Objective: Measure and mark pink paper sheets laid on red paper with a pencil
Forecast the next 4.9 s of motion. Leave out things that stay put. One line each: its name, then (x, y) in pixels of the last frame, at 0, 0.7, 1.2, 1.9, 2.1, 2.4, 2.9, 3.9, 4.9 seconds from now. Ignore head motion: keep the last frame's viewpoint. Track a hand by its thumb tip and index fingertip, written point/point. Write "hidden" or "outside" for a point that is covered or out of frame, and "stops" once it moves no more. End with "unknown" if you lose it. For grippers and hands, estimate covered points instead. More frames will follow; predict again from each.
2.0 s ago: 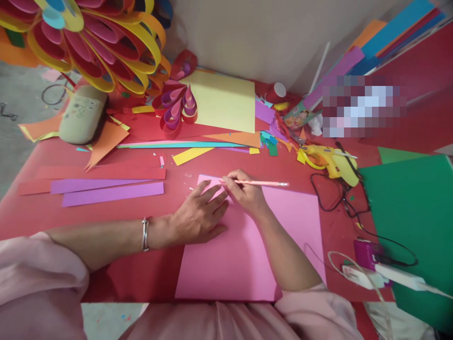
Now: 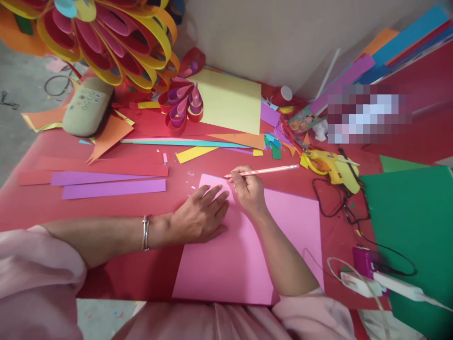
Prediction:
pink pencil: (262, 171) (262, 173) (263, 174) (263, 174) (262, 174) (263, 179) (247, 168) (244, 170) (252, 167)
left hand: (227, 225)/(227, 205) (215, 220)/(218, 204) stops
right hand: (232, 172)/(230, 176) (234, 170)/(230, 175) (233, 170)/(229, 175) (233, 171)/(229, 175) (232, 171)/(228, 176) (231, 173)/(228, 178) (219, 169)/(217, 177) (217, 170)/(215, 179) (222, 166)/(219, 173)

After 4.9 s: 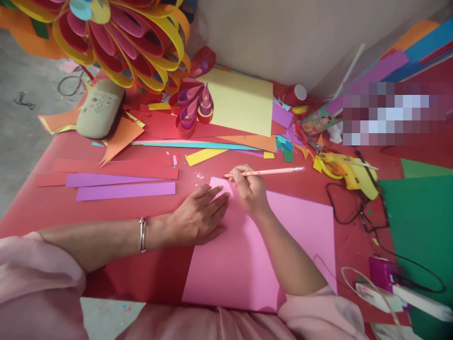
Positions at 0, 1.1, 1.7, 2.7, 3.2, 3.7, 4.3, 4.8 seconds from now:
left hand: (226, 225)/(228, 206) (217, 222)/(218, 205) (215, 231)/(217, 206) (205, 213)/(216, 207) (204, 212)/(216, 207) (209, 213)/(219, 204) (209, 216)/(220, 203) (211, 216)/(220, 202)

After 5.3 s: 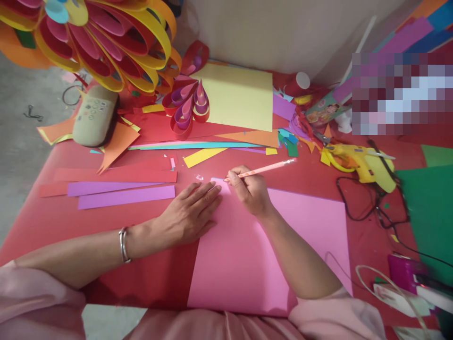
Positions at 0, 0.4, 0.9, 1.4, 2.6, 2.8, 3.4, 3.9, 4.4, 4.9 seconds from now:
short pink paper strip: (216, 183) (216, 183) (216, 183) (216, 184) (205, 213) stops
left hand: (214, 218)/(221, 199) (215, 217)/(221, 198) (215, 217)/(220, 198) (214, 217)/(222, 199) (219, 227)/(223, 207) stops

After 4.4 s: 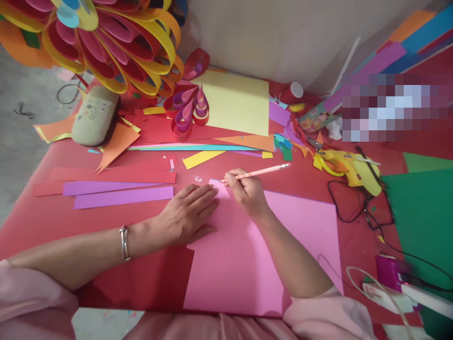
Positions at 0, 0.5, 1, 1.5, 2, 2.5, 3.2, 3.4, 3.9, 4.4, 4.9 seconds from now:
pink pencil: (256, 173) (256, 172) (255, 172) (255, 172) (256, 172) (257, 172) (244, 191) (249, 285) (279, 327) stops
short pink paper strip: (203, 213) (203, 214) (203, 213) (203, 213) (203, 213) (203, 213) (201, 224) (199, 222) (196, 213) (199, 205) (204, 201)
left hand: (217, 226)/(218, 204) (217, 225)/(219, 205) (216, 225)/(219, 205) (216, 224)/(219, 205) (216, 225)/(221, 205) (215, 225)/(221, 206) (216, 216)/(219, 199) (214, 214)/(213, 200) (211, 191)/(204, 185) (199, 207)/(189, 202) (207, 190)/(201, 184)
right hand: (227, 174)/(223, 180) (227, 174)/(223, 181) (226, 174)/(223, 180) (226, 174)/(223, 180) (226, 174)/(223, 182) (228, 174)/(225, 181) (230, 183)/(221, 180) (240, 263)/(231, 261) (266, 306)/(273, 308) (264, 304)/(269, 303) (264, 307)/(269, 304)

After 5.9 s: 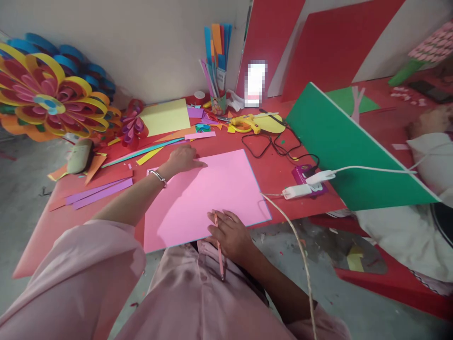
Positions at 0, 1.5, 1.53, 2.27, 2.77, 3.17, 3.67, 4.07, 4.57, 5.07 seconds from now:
pink pencil: (219, 246) (218, 244) (218, 244) (222, 238) (210, 258) (225, 240) (239, 230) (224, 240) (216, 242) (246, 190)
large pink paper sheet: (204, 196) (206, 195) (206, 194) (163, 151) (172, 187) (188, 193) (203, 192) stops
left hand: (205, 164)/(195, 159) (201, 156)/(198, 155) (201, 155)/(198, 155) (119, 120)/(119, 119) (141, 214)/(133, 208) (175, 231)/(175, 227) (205, 234)/(211, 249) (207, 158)/(208, 159) (217, 157)/(212, 158) (113, 176)/(123, 183)
right hand: (207, 238)/(208, 230) (203, 237)/(208, 230) (203, 237)/(208, 230) (210, 225)/(209, 219) (194, 242)/(197, 234) (220, 226)/(217, 227) (238, 218)/(232, 219) (217, 231)/(218, 233) (208, 232)/(210, 237) (238, 180)/(240, 174)

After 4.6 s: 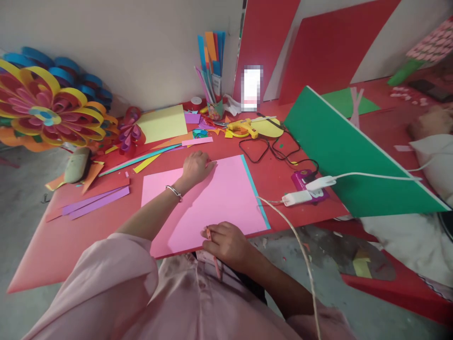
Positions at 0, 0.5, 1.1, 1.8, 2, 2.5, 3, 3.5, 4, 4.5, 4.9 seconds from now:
pink pencil: (214, 253) (244, 199) (234, 201) (182, 256) (181, 252) (181, 254) (180, 252) (195, 189) (197, 189) stops
large pink paper sheet: (202, 203) (201, 201) (193, 205) (194, 201) (196, 202) stops
left hand: (215, 163)/(210, 164) (109, 186)/(120, 193) (118, 195)/(132, 201) (164, 164)/(169, 166) (176, 166)/(177, 171) (180, 167)/(176, 171) (177, 170)/(178, 172) stops
right hand: (205, 243)/(208, 248) (236, 188)/(238, 182) (232, 191)/(234, 188) (170, 249)/(175, 246) (168, 249)/(172, 241) (169, 252)/(173, 240) (165, 255)/(173, 236) (185, 176)/(189, 178) (188, 179)/(190, 179) (190, 175)/(194, 177) (190, 175)/(194, 177)

